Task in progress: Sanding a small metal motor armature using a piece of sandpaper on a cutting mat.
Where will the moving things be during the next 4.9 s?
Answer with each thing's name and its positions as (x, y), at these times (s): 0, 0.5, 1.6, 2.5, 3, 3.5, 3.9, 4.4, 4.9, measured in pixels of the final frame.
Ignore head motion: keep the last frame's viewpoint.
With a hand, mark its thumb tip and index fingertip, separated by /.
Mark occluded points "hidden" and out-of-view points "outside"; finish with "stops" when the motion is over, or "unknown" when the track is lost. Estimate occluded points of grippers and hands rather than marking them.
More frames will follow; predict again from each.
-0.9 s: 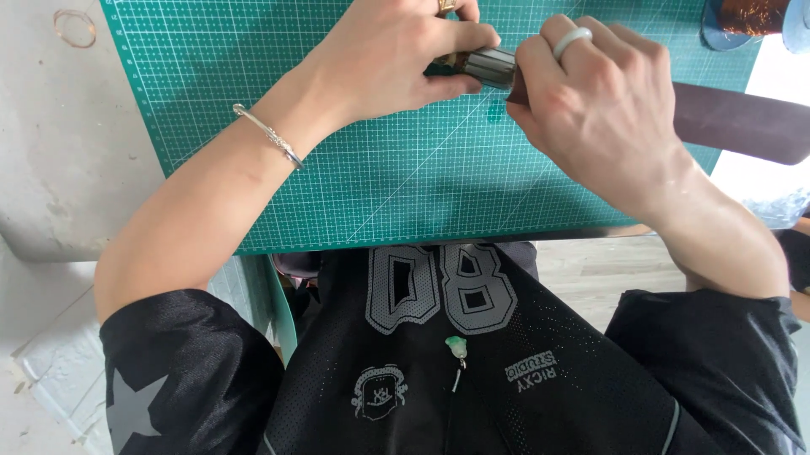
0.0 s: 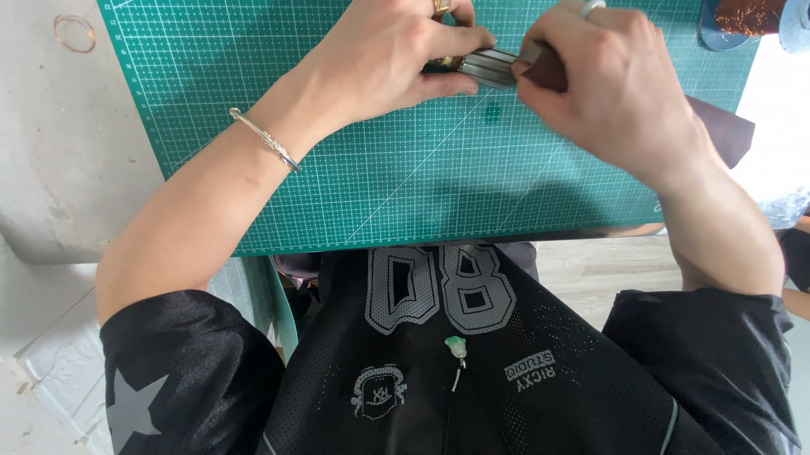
dark brown sandpaper strip: (702, 126) (691, 120) (646, 118) (656, 128) (652, 125) (655, 121) (652, 119) (662, 113) (672, 102)
right hand: (527, 73)/(538, 59) (524, 65)/(542, 67) (534, 75)/(511, 78) (536, 75)/(525, 81) (536, 71)/(523, 79) (530, 66)/(520, 77) (522, 63)/(518, 74) (522, 60)/(520, 70) (551, 46)/(538, 83)

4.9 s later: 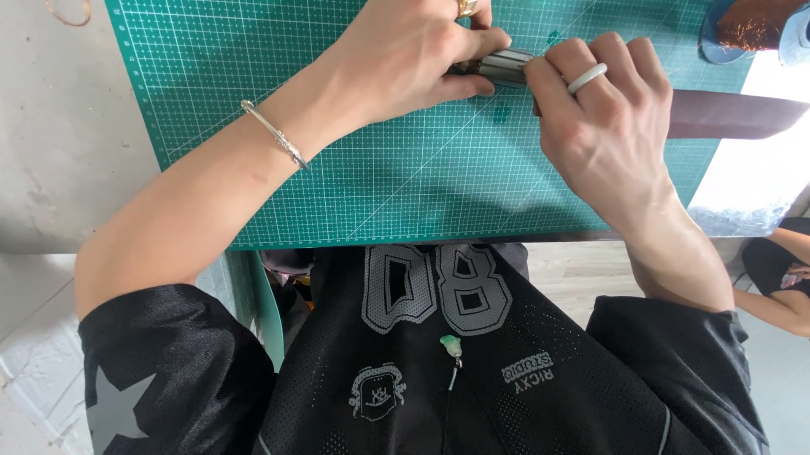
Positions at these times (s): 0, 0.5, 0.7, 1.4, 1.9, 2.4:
dark brown sandpaper strip: (688, 114) (682, 115) (684, 119) (681, 117) (717, 124) (710, 163)
right hand: (573, 52)/(556, 88) (574, 51)/(553, 87) (577, 52)/(554, 87) (569, 51)/(550, 84) (552, 71)/(566, 76) (599, 115)/(603, 103)

